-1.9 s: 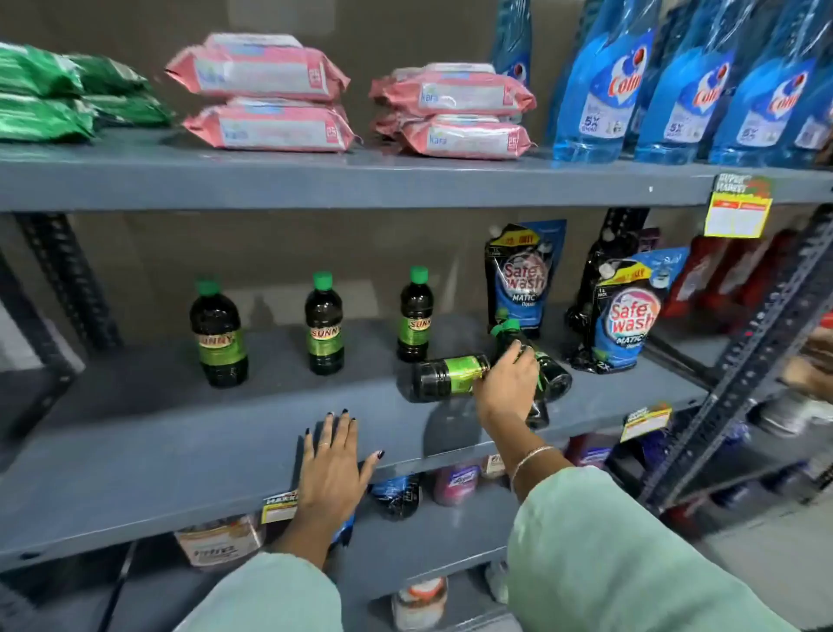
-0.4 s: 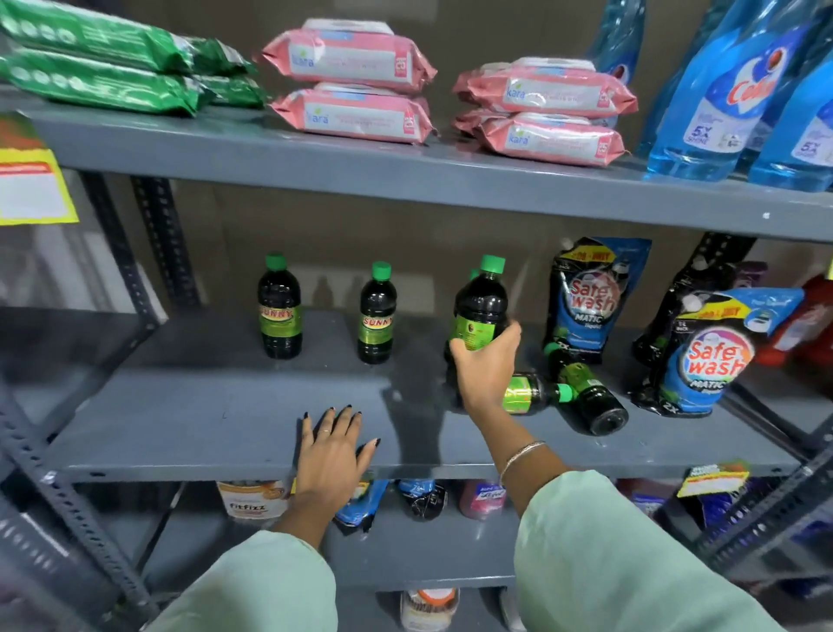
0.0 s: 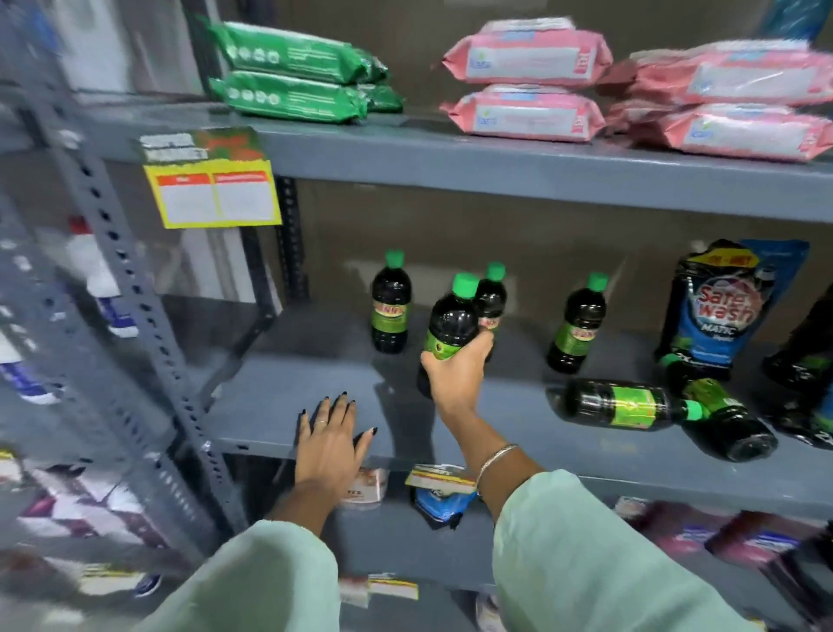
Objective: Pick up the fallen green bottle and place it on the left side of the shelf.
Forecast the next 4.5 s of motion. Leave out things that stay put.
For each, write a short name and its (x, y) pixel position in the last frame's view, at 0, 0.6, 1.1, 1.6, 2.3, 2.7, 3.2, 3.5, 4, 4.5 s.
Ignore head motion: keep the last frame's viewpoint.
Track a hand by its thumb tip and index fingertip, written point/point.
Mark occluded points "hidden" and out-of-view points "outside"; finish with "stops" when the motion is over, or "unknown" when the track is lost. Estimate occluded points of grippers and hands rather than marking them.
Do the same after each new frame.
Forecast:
dark Sunny bottle with green cap: (449, 336) (387, 347) (388, 352) (389, 354) (384, 356) (385, 356) (387, 356) (382, 356) stops
left hand: (368, 425)/(350, 396) (342, 424)/(330, 389) (342, 424)/(329, 390) (340, 425)/(330, 390) (341, 424)/(329, 389) (341, 424)/(329, 388) (341, 424)/(330, 390) (341, 424)/(329, 390) (339, 434)/(333, 409) (484, 451)/(463, 431)
right hand: (422, 355)/(461, 335) (368, 369)/(409, 343) (366, 377)/(413, 348) (366, 386)/(408, 360) (361, 389)/(401, 365) (362, 393)/(398, 365) (361, 390)/(396, 367) (353, 389)/(405, 365) (509, 357)/(549, 374) (673, 379)/(698, 425)

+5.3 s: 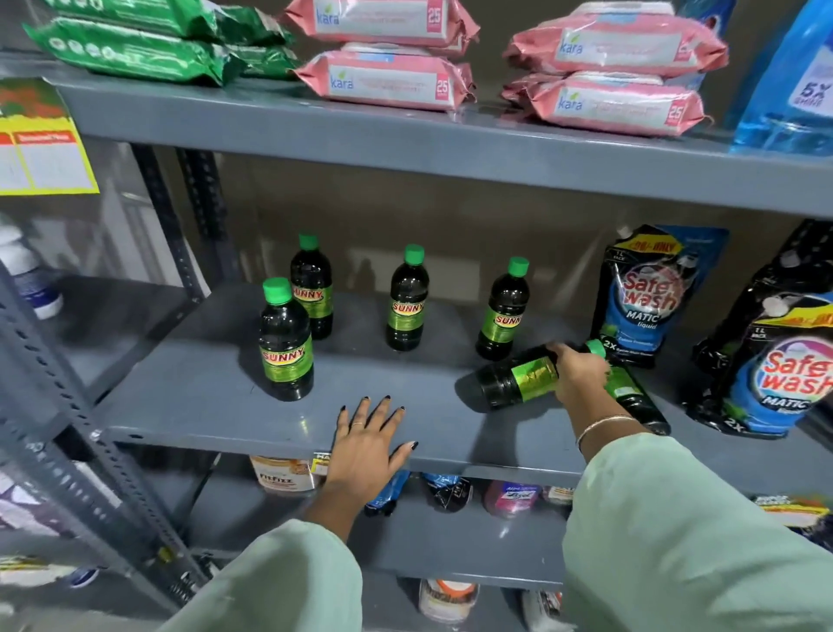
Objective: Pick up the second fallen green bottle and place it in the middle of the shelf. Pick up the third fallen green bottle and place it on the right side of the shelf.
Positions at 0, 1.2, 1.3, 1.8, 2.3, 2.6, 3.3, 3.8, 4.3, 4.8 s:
dark Sunny bottle with green cap: (528, 378) (409, 354) (408, 356) (416, 355) (413, 355) (412, 355) (408, 357) stops
dark Sunny bottle with green cap: (630, 396) (630, 396) (630, 396) (630, 396) (630, 396) (630, 396) (630, 396) (630, 396) (604, 384) (599, 373)
left hand: (407, 438)/(397, 402) (361, 435)/(355, 397) (361, 435)/(354, 397) (360, 435)/(354, 397) (360, 435)/(354, 397) (359, 436)/(355, 398) (360, 435)/(354, 396) (413, 456)/(416, 426) (489, 451)/(473, 412) (485, 453)/(470, 418)
right hand: (545, 344)/(579, 365) (407, 346)/(428, 308) (404, 349)/(431, 306) (402, 383)/(435, 358) (392, 393)/(424, 369) (391, 395)/(422, 369) (379, 392)/(420, 362) (440, 390)/(495, 373) (579, 398)/(624, 374) (581, 389)/(627, 378)

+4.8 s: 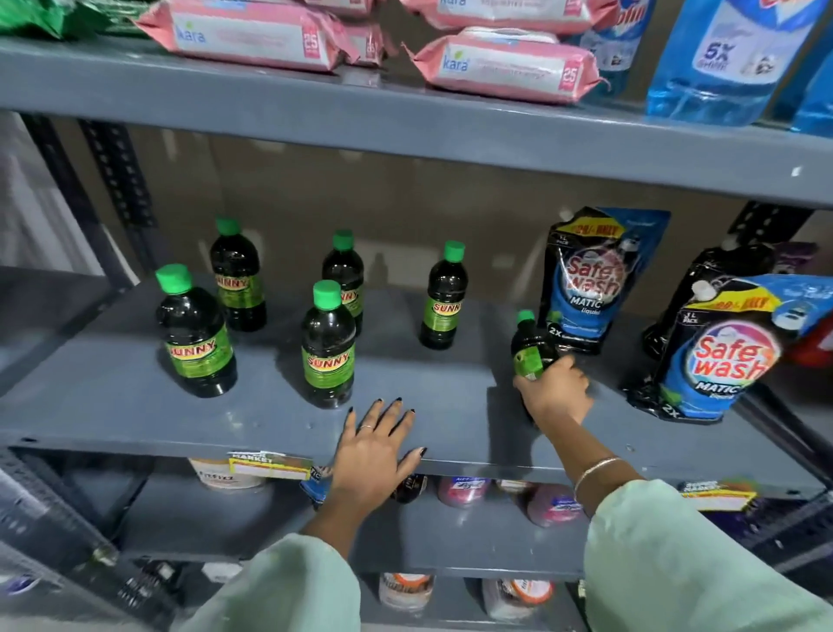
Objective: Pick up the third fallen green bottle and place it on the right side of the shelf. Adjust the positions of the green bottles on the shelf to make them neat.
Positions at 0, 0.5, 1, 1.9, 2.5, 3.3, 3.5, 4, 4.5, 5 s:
dark Sunny bottle with green cap: (535, 362) (475, 349) (469, 353) (464, 354) (459, 355) (457, 357) (456, 354) (456, 381) (457, 387) (457, 387)
left hand: (416, 447)/(405, 411) (416, 446)/(406, 408) (414, 447)/(404, 407) (413, 449)/(404, 413) (414, 458)/(403, 423) (427, 390)/(406, 359) (466, 358)/(450, 321) (473, 387)/(454, 355) (349, 342)/(308, 312) (342, 342)/(329, 315)
right hand: (519, 378)/(565, 366) (440, 371)/(495, 351) (442, 383)/(482, 365) (439, 384)/(476, 358) (434, 390)/(478, 359) (425, 399)/(471, 369) (429, 398)/(462, 374) (428, 429)/(461, 398) (344, 428)/(376, 407) (300, 386)/(339, 362)

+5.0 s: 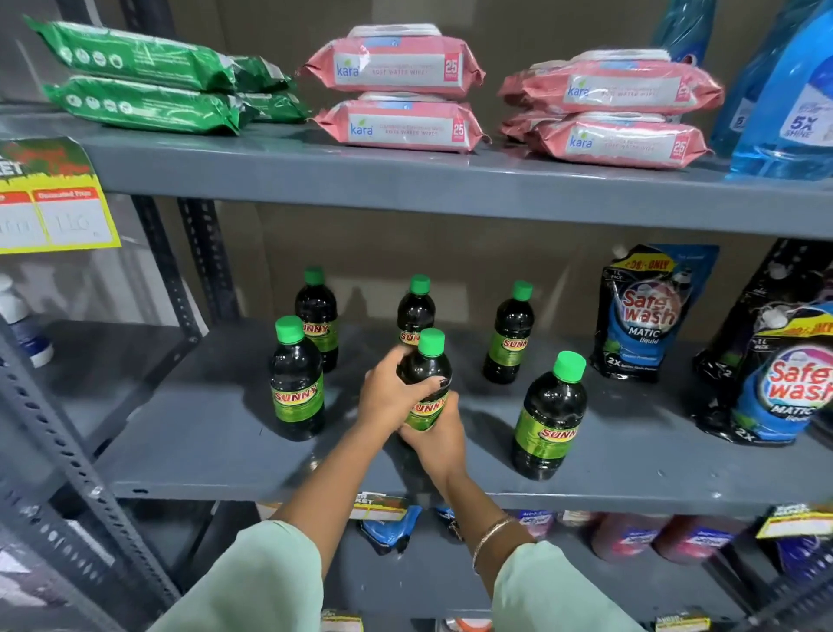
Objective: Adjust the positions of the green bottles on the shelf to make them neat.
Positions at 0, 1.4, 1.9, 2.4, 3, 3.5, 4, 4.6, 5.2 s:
dark Sunny bottle with green cap: (297, 384) (297, 376) (313, 402) (313, 411) (276, 412) stops
dark Sunny bottle with green cap: (424, 388) (435, 426) (435, 426) (435, 426) (435, 426) (435, 426) (446, 418) (416, 415) (405, 417)
left hand: (440, 383)/(424, 357) (297, 385)/(291, 353) (313, 412)/(301, 377) (310, 425)/(307, 377) (275, 421)/(267, 374) (384, 380)/(367, 336) (461, 416)/(442, 385) (434, 415)/(413, 385) (506, 381)/(478, 332)
right hand: (396, 427)/(428, 401) (266, 421)/(307, 392) (285, 445)/(324, 415) (282, 467)/(320, 429) (246, 466)/(286, 427) (383, 459)/(437, 458) (424, 472)/(453, 438) (400, 471)/(424, 435) (517, 462)/(561, 454)

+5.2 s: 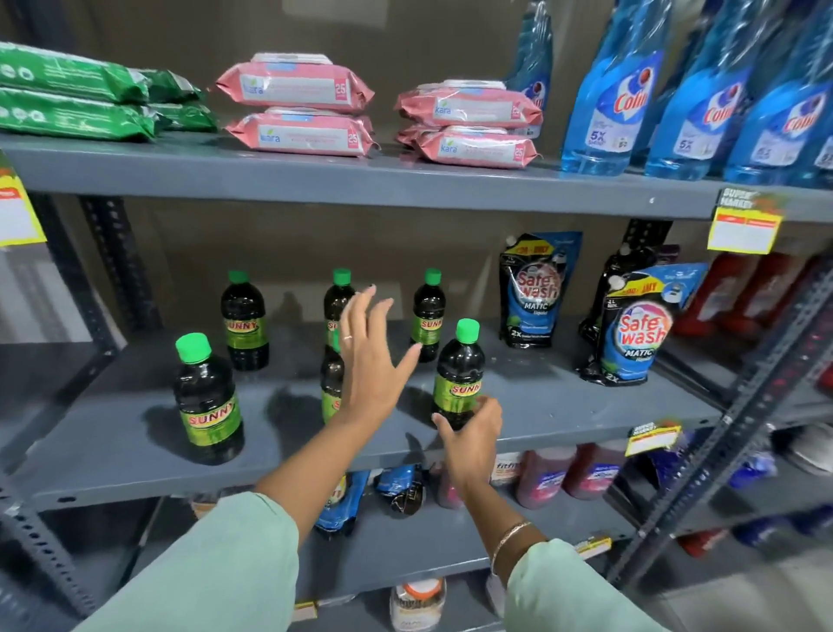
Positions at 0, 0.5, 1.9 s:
left hand: (414, 342)/(387, 304) (475, 374)/(455, 350) (466, 387)/(447, 355)

